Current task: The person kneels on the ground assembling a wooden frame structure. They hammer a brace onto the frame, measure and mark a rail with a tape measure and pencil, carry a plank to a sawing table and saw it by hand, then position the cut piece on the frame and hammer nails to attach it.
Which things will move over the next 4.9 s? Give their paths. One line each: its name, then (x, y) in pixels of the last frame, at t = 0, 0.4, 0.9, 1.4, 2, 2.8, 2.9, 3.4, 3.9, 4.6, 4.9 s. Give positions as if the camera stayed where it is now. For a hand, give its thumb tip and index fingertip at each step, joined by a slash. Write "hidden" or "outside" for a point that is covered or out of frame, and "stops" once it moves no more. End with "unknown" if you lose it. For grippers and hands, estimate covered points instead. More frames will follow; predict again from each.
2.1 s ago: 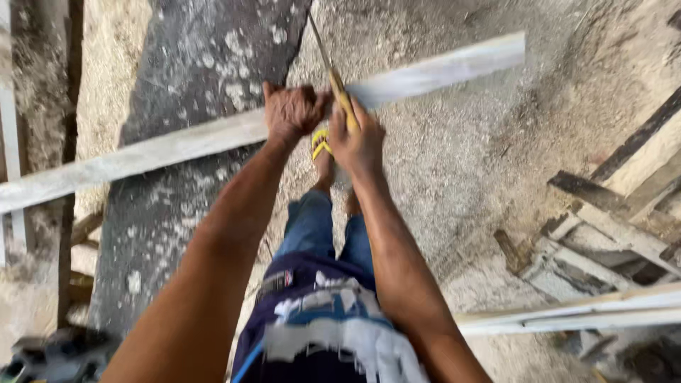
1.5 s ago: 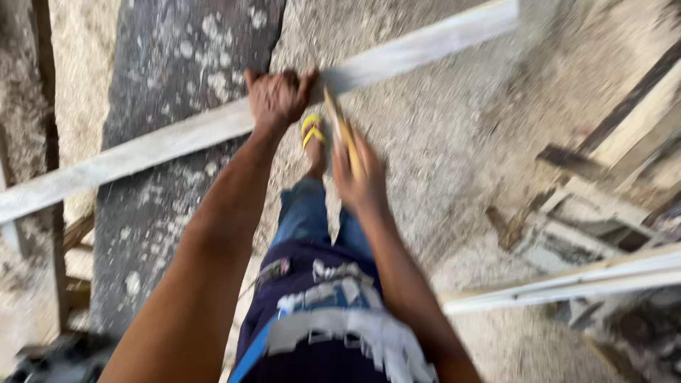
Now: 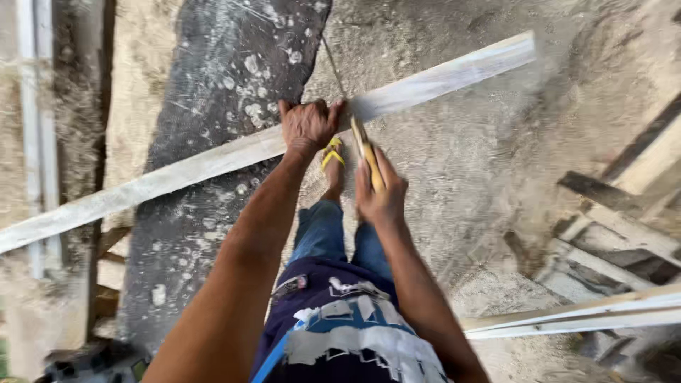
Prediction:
hand saw with wooden handle: (350, 112) (353, 122) (360, 135) (386, 198) (385, 190) (355, 127) (359, 130) (389, 210) (385, 151) outside outside
short pale wooden plank: (443, 78) (442, 80) (440, 87) (442, 79) (443, 82) (443, 80) (445, 95) (444, 95) outside (105, 12) (146, 81)
left hand: (343, 95)/(325, 119) (344, 100)/(326, 120) (345, 100)/(326, 123) (360, 95)/(337, 87) (392, 131)/(401, 79) (389, 127)/(404, 83) (391, 132)/(407, 86) (396, 136)/(407, 91) (399, 100)/(389, 51) (214, 69)/(184, 79) (250, 108)/(221, 128)
right hand: (359, 164)/(370, 139) (364, 172)/(373, 149) (377, 198)/(385, 175) (400, 277)/(414, 241) (398, 256)/(409, 225) (366, 181)/(377, 155) (372, 192)/(381, 164) (405, 278)/(416, 250) (389, 188)/(404, 163) (273, 31)/(221, 7) (252, 58)/(217, 25)

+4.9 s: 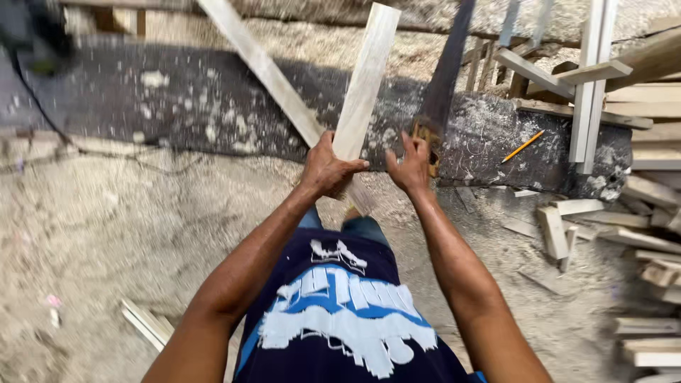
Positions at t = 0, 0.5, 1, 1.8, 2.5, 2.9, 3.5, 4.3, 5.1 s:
hand saw with wooden handle: (442, 85) (423, 95) (423, 95) hidden hidden hidden hidden hidden hidden
short pale wooden plank: (363, 90) (285, 142) (66, 301) outside outside outside outside outside outside
left hand: (366, 165)/(340, 139) (278, 221)/(255, 189) (100, 324)/(125, 306) outside outside outside outside outside outside
right hand: (390, 149)/(404, 124) (282, 144)/(285, 135) (59, 324)/(64, 309) outside outside outside outside outside outside

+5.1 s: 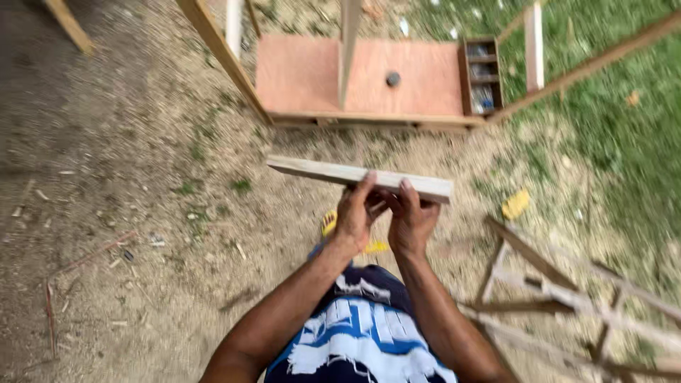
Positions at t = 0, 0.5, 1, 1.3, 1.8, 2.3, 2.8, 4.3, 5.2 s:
short pale wooden plank: (362, 179) (277, 141) (68, 130) outside outside outside outside (203, 159) (340, 140)
black claw hammer: hidden hidden hidden hidden hidden hidden hidden (226, 204) (384, 131)
left hand: (369, 178)/(373, 181) (287, 135)/(295, 134) (95, 117)/(107, 118) outside/(4, 61) outside outside outside (213, 173)/(217, 187) (363, 158)/(364, 136)
right hand: (407, 184)/(408, 180) (335, 121)/(332, 111) (126, 72)/(124, 85) (27, 39)/(28, 49) outside outside outside (198, 199)/(214, 207) (360, 148)/(370, 141)

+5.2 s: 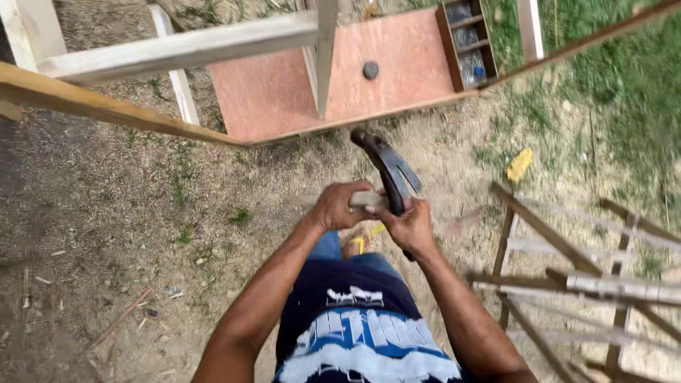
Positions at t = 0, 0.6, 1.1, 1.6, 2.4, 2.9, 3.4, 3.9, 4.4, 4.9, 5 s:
short pale wooden plank: (346, 201) (331, 156) (254, 112) (225, 110) (242, 92) (242, 88) (246, 86) (237, 93) (272, 128) stops
black claw hammer: (392, 183) (388, 114) (357, 97) (357, 115) (350, 115) (336, 90) (335, 89) (353, 96) (372, 103) (385, 111) (385, 111)
left hand: (375, 215)/(370, 188) (363, 150)/(355, 132) (314, 116)/(314, 111) (295, 114)/(298, 106) (299, 96)/(300, 93) (303, 95)/(302, 89) (303, 89)/(302, 80) (299, 95)/(301, 82) (372, 111)/(370, 107) (392, 116)/(389, 112) (394, 117)/(391, 111)
right hand: (371, 209)/(378, 196) (374, 143)/(376, 134) (347, 110)/(350, 112) (345, 124)/(348, 125) (338, 121)/(344, 123) (316, 94)/(329, 87) (317, 92)/(329, 86) (341, 100)/(347, 101) (370, 112)/(376, 109) (437, 71)/(434, 74) (457, 54)/(455, 53)

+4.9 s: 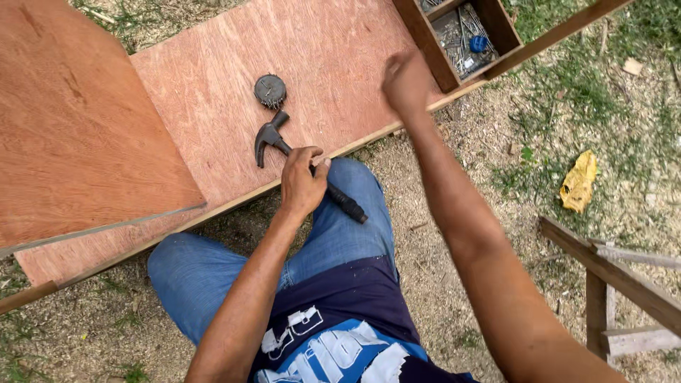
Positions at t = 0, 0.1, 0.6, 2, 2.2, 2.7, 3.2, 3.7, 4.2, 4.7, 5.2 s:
black claw hammer: (300, 162) (300, 162) (296, 159) (268, 171) (268, 171) (268, 171) (290, 158) (211, 197) (225, 206) (208, 200) (214, 201)
thin steel nail: hidden hidden hidden (282, 131) (253, 156) (216, 182) (139, 198) (110, 169) (107, 169) stops
left hand: (326, 161)/(319, 153) (332, 161)/(324, 152) (306, 171)/(301, 161) (280, 144)/(280, 138) (247, 166)/(236, 169) (206, 202)/(202, 198) (104, 234)/(73, 230) (83, 203)/(52, 190) (82, 204)/(52, 187) (79, 194)/(54, 184) (79, 201)/(50, 188)
right hand: (389, 57)/(386, 65) (418, 16)/(415, 15) outside (268, 119)/(269, 123) (243, 149)/(251, 155) (243, 172)/(242, 170) (292, 163)/(304, 147) (230, 212)/(240, 207) (225, 228)/(242, 208) (212, 222)/(230, 202) (217, 223)/(235, 204)

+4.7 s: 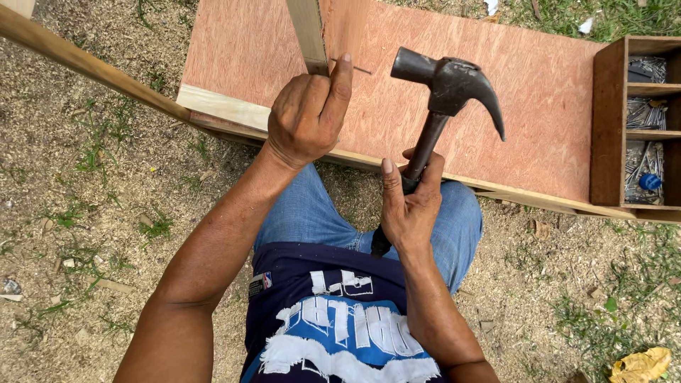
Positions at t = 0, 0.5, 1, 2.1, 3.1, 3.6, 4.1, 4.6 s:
black claw hammer: (426, 144) (429, 148) (475, 152) (410, 138) (474, 153) (451, 144) (434, 159) (417, 164)
left hand: (339, 73)/(345, 55) (336, 77)/(343, 55) (333, 74)/(339, 50) (354, 69)/(358, 59) (340, 59)/(355, 57) (353, 59)/(358, 52) (298, 95)/(262, 128) (315, 108)/(249, 126)
right hand: (388, 162)/(408, 158) (391, 166)/(410, 162) (413, 161)/(428, 165) (383, 159)/(401, 157) (425, 167)/(440, 169) (407, 161)/(423, 164) (399, 172)/(412, 176) (386, 178)/(399, 182)

